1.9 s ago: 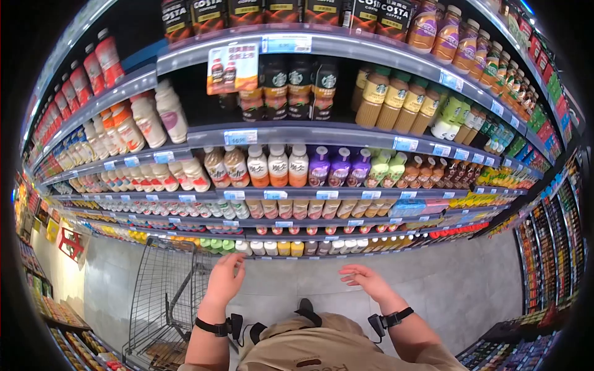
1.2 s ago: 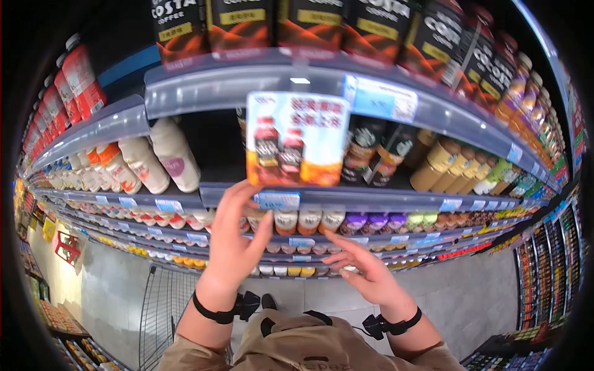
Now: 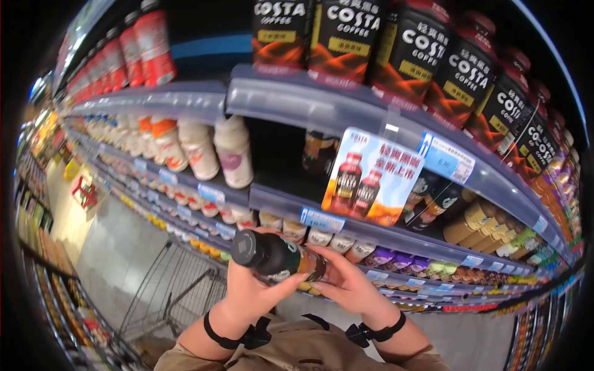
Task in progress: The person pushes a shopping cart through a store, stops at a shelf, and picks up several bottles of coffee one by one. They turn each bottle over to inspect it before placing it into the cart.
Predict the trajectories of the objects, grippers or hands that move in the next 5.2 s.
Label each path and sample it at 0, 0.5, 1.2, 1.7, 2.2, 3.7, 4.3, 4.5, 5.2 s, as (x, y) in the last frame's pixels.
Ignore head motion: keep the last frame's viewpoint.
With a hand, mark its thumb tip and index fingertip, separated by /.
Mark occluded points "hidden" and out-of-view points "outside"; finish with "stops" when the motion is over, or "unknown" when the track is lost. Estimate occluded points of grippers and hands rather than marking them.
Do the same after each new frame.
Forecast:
black Starbucks coffee bottle: (281, 259) (276, 348) outside outside (170, 366) (187, 336) stops
left hand: (302, 281)/(275, 235) (254, 361)/(242, 347) outside outside outside (166, 336)/(164, 335) outside outside (283, 333)/(284, 322)
right hand: (313, 286)/(309, 247) (319, 352)/(301, 342) outside outside (149, 360)/(150, 354) (167, 313)/(170, 314) (218, 353)/(215, 350) (250, 364)/(244, 360) (388, 336)/(381, 330)

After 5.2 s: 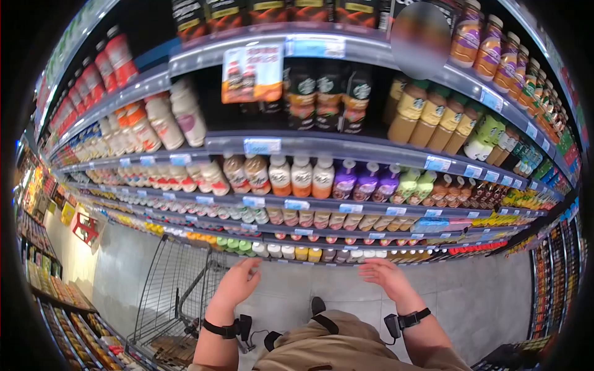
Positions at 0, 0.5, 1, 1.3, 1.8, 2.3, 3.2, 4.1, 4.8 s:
black Starbucks coffee bottle: (302, 97) (302, 97) (304, 102) (322, 109) (315, 174) (318, 265) (186, 356) (172, 330) (188, 321)
left hand: (261, 273)/(260, 262) (287, 163)/(285, 143) (310, 112)/(292, 84) (304, 122)/(290, 90) (302, 170)/(320, 154) (328, 277)/(315, 241) (163, 369)/(159, 363) (153, 331)/(153, 334) (181, 322)/(179, 321)
right hand: (374, 265)/(366, 260) (364, 223)/(355, 203) (319, 157)/(319, 115) (308, 156)/(316, 114) (321, 179)/(315, 137) (329, 278)/(314, 257) (193, 351)/(193, 348) (167, 324)/(176, 319) (179, 316)/(185, 318)

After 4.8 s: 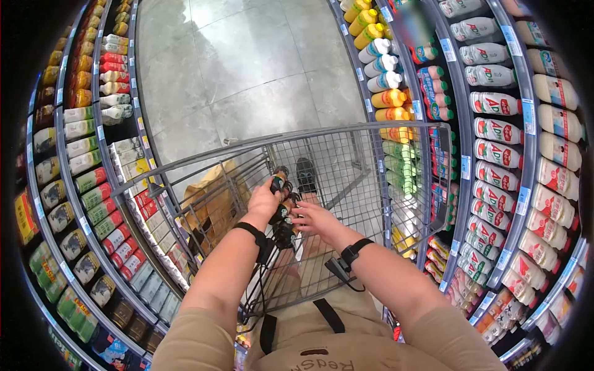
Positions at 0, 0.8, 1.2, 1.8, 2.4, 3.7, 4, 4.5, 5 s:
left hand: (279, 192)/(271, 178) (236, 312)/(233, 298) (238, 344)/(236, 333) (344, 361)/(348, 350) (443, 364)/(449, 359) outside outside outside outside
right hand: (300, 208)/(296, 204) (368, 309)/(361, 294) (405, 340)/(406, 331) (412, 356)/(412, 352) (412, 370)/(414, 368) outside outside outside outside

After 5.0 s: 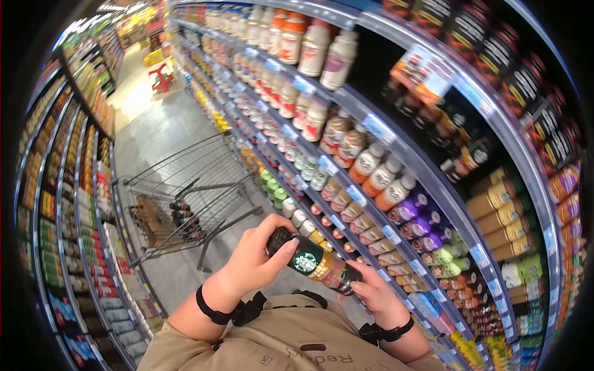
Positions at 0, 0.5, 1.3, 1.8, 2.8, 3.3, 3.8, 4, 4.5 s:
black Starbucks coffee bottle: (314, 261) (170, 245) (157, 200) (172, 196) (176, 200) stops
left hand: (294, 245)/(292, 233) (133, 242)/(133, 231) (138, 190)/(138, 189) (167, 189)/(164, 190) (150, 199)/(149, 201) (145, 245)/(144, 244) (201, 234)/(198, 225) (267, 237)/(266, 225) (391, 250)/(394, 240)
right hand: (350, 288)/(335, 271) (178, 236)/(183, 230) (161, 188)/(164, 190) (168, 199)/(174, 194) (192, 196)/(192, 194) (232, 247)/(231, 241) (293, 284)/(289, 276) (349, 302)/(346, 292) (401, 306)/(400, 298)

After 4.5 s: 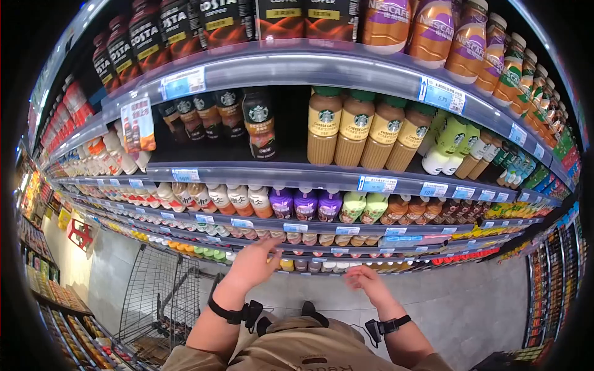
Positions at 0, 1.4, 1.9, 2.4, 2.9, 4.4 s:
black Starbucks coffee bottle: (260, 122) (255, 191) (274, 224) (234, 262) (136, 353) (133, 325)
left hand: (280, 256)/(278, 244) (269, 188)/(253, 155) (288, 216)/(277, 203) (244, 261)/(231, 247) (117, 344)/(119, 341) (123, 325)/(123, 326)
right hand: (356, 278)/(349, 271) (247, 189)/(244, 143) (271, 264)/(265, 227) (241, 298)/(233, 273) (153, 370)/(156, 369) (138, 322)/(142, 316)

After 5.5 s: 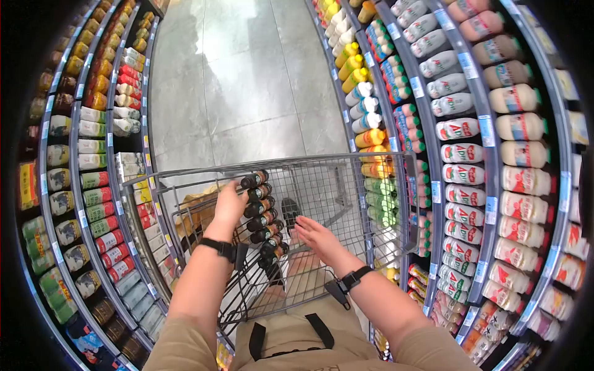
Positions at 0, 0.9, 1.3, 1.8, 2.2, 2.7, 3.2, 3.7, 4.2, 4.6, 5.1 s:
left hand: (246, 193)/(237, 184) (245, 347)/(242, 335) outside/(313, 365) outside outside outside outside outside outside outside outside
right hand: (302, 229)/(299, 217) (375, 366)/(376, 354) outside/(401, 369) outside outside outside outside outside outside outside outside

